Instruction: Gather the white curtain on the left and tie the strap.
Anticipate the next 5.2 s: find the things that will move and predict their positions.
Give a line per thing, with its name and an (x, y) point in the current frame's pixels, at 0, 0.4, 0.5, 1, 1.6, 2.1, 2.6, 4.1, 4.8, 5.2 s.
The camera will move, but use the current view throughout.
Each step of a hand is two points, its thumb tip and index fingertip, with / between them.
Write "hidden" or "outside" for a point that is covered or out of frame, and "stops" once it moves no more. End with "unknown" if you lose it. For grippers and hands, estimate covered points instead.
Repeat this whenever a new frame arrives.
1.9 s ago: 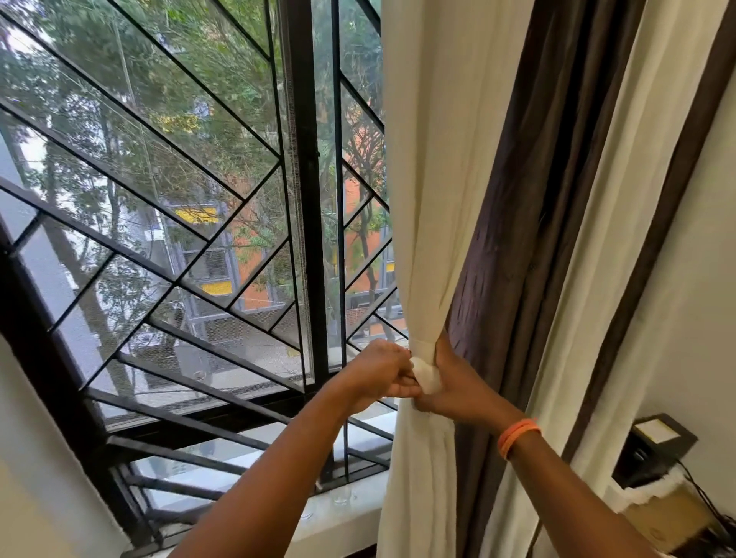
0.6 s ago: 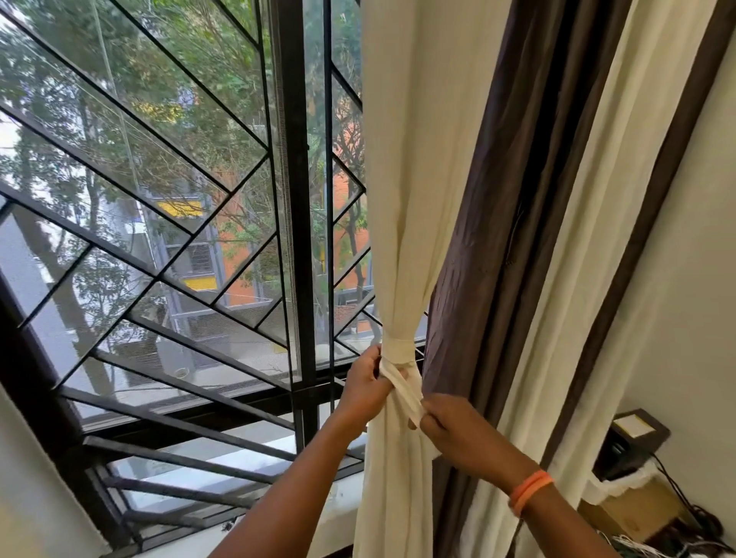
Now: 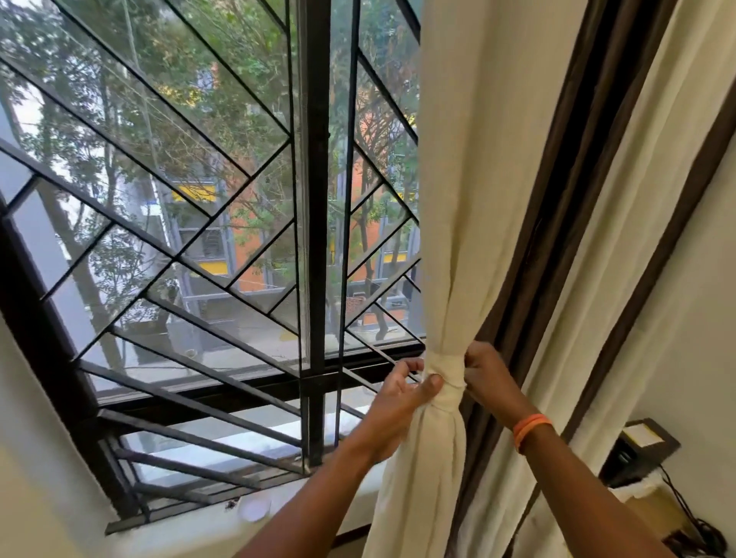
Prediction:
white curtain: (466, 276) (464, 275) (460, 275) (471, 281) (446, 284) (438, 282) (427, 281) (423, 198) outside outside
white tie strap: (444, 370) (422, 375) (417, 375) (424, 378) (408, 378) (409, 359) (413, 346) (401, 339) stops
left hand: (447, 383)/(430, 369) (440, 383)/(419, 357) (436, 379)/(423, 362) (428, 368)/(424, 371) (401, 345)/(399, 354) (403, 342)/(404, 342) (400, 333)/(407, 328) (406, 222)/(391, 217) (553, 42)/outside outside
right hand: (440, 369)/(434, 366) (415, 360)/(409, 360) (427, 356)/(407, 356) (441, 354)/(434, 342) (417, 349)/(412, 349) (415, 343)/(413, 342) (407, 347)/(400, 338) (442, 208)/(454, 185) (563, 76)/(632, 24) (560, 51)/outside

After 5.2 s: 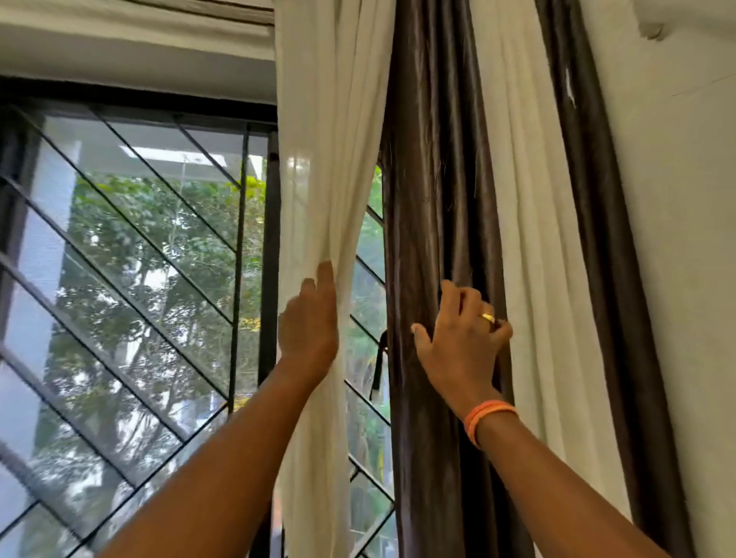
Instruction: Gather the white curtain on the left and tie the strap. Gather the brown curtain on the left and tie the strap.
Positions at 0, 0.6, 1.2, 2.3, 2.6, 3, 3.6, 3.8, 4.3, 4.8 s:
white curtain: (316, 242) (167, 228) (207, 527) stops
brown curtain: (443, 265) (443, 265) (404, 289) outside outside outside outside outside outside outside
left hand: (318, 305)/(315, 259) (135, 300)/(122, 261) (382, 383)/(365, 350) outside outside outside outside outside outside outside
right hand: (417, 333)/(446, 290) (383, 337)/(405, 295) (419, 324)/(452, 308) (354, 490)/(395, 438) outside outside outside outside outside outside

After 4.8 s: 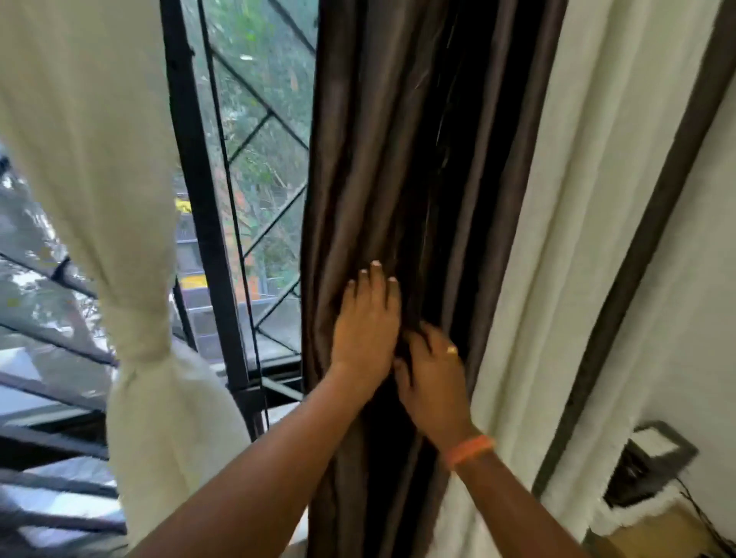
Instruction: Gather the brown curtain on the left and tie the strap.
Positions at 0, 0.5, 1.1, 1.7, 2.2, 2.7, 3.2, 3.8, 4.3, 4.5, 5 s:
brown curtain: (403, 265) (366, 179) (313, 215) (354, 215) (404, 215) (446, 194) (520, 194) (460, 197) (479, 126) (483, 107) (470, 108)
left hand: (376, 316)/(378, 280) (431, 195)/(378, 163) (348, 165)/(312, 152) (354, 187)/(345, 209) (417, 218)/(401, 230) (386, 157)/(367, 187) (343, 222)/(330, 203) (353, 246)/(292, 236) (395, 158)/(289, 128) (412, 141)/(356, 123) (369, 141)/(377, 143)
right hand: (402, 350)/(410, 322) (408, 211)/(434, 200) (412, 219)/(401, 230) (453, 217)/(478, 229) (436, 230)/(433, 224) (522, 216)/(521, 239) (726, 220)/(701, 241) (610, 322)/(596, 328) (663, 261)/(694, 234) (613, 175)/(645, 160) (547, 175)/(577, 127)

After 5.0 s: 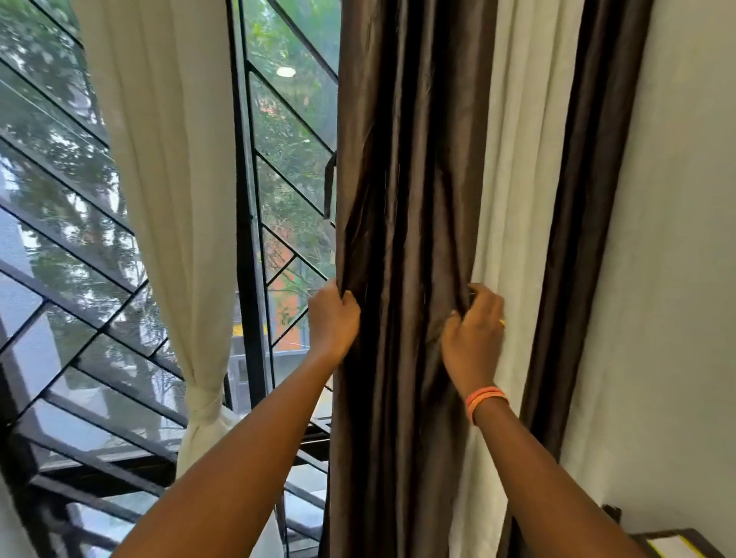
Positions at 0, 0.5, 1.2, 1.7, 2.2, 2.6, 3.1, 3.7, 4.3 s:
brown curtain: (405, 276) (386, 266) (386, 261) (402, 281) (388, 258) (401, 225) (384, 215) (390, 199) (397, 192)
brown tie strap: (329, 184) (329, 184) (329, 184) (329, 184) (329, 184) (329, 184) (409, 212) (404, 168) (417, 172)
left hand: (341, 296)/(348, 295) (356, 314)/(353, 299) (380, 337)/(378, 325) (377, 349)/(373, 329) (398, 300)/(395, 304) (404, 304)/(404, 312) (383, 300)/(383, 307) (386, 301)/(384, 311) (393, 305)/(393, 309)
right hand: (460, 317)/(477, 288) (390, 318)/(424, 291) (350, 315)/(369, 314) (376, 326)/(389, 316) (379, 328)/(380, 324) (394, 223)/(365, 234) (409, 206)/(411, 208) (438, 166)/(437, 172) (446, 178)/(452, 172)

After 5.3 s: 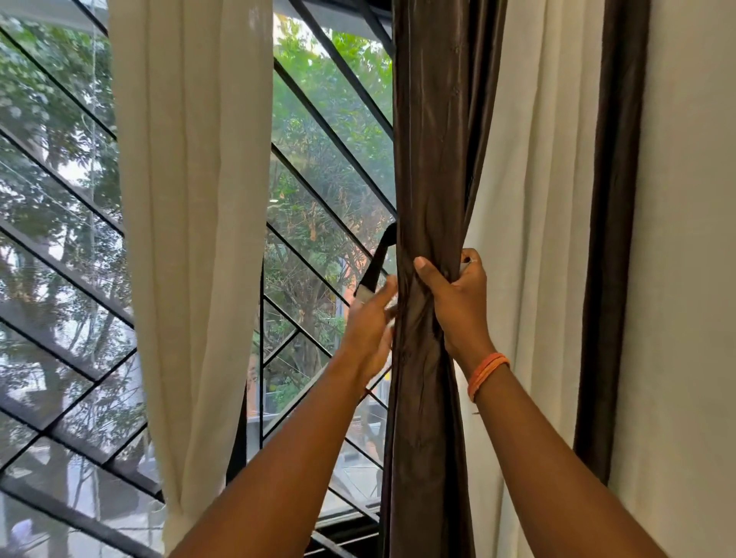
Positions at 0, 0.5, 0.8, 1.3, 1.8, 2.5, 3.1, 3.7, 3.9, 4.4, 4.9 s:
brown curtain: (428, 276) (432, 278) (436, 275) (442, 279) (442, 278) (439, 282) (437, 279) (414, 295) (414, 305) (405, 352) (405, 352)
brown tie strap: (377, 260) (432, 244) (426, 249) (435, 249) (438, 255) (434, 252) (433, 254) (414, 258) stops
left hand: (396, 278)/(404, 279) (444, 259)/(442, 264) (429, 266)/(441, 273) (432, 271)/(441, 264) (433, 276)/(440, 268) (437, 281)/(439, 268) (431, 292)/(442, 275) (422, 331)/(404, 303) (419, 358)/(404, 334) (367, 409)/(361, 379) (507, 414)/(476, 369)
right hand: (419, 259)/(437, 258) (430, 260)/(436, 271) (439, 278)/(452, 280) (452, 272)/(455, 275) (446, 278)/(451, 283) (451, 282)/(455, 281) (446, 293)/(445, 276) (435, 312)/(445, 292) (416, 339)/(427, 311) (436, 393)/(443, 387) (516, 391)/(564, 374)

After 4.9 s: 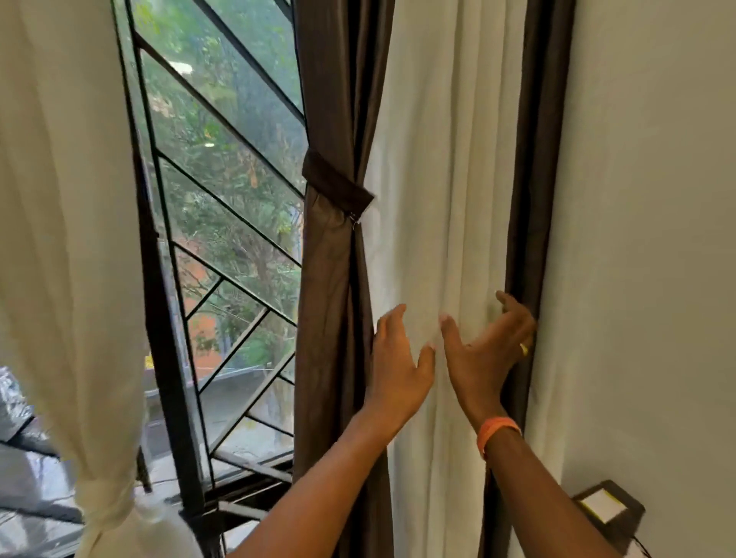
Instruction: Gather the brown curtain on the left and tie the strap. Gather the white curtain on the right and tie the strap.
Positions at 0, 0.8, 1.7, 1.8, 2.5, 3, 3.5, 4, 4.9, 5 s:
white curtain: (439, 265) (533, 281) (452, 538) outside outside (434, 510) (447, 552) outside outside outside
left hand: (435, 340)/(406, 299) (432, 331)/(419, 329) (334, 503)/(330, 515) (331, 532)/(316, 529) outside outside outside outside outside outside
right hand: (445, 317)/(489, 296) (500, 300)/(523, 280) (413, 391)/(433, 416) (408, 399)/(439, 428) outside (491, 482)/(504, 492) outside/(503, 490) outside (698, 545)/outside outside

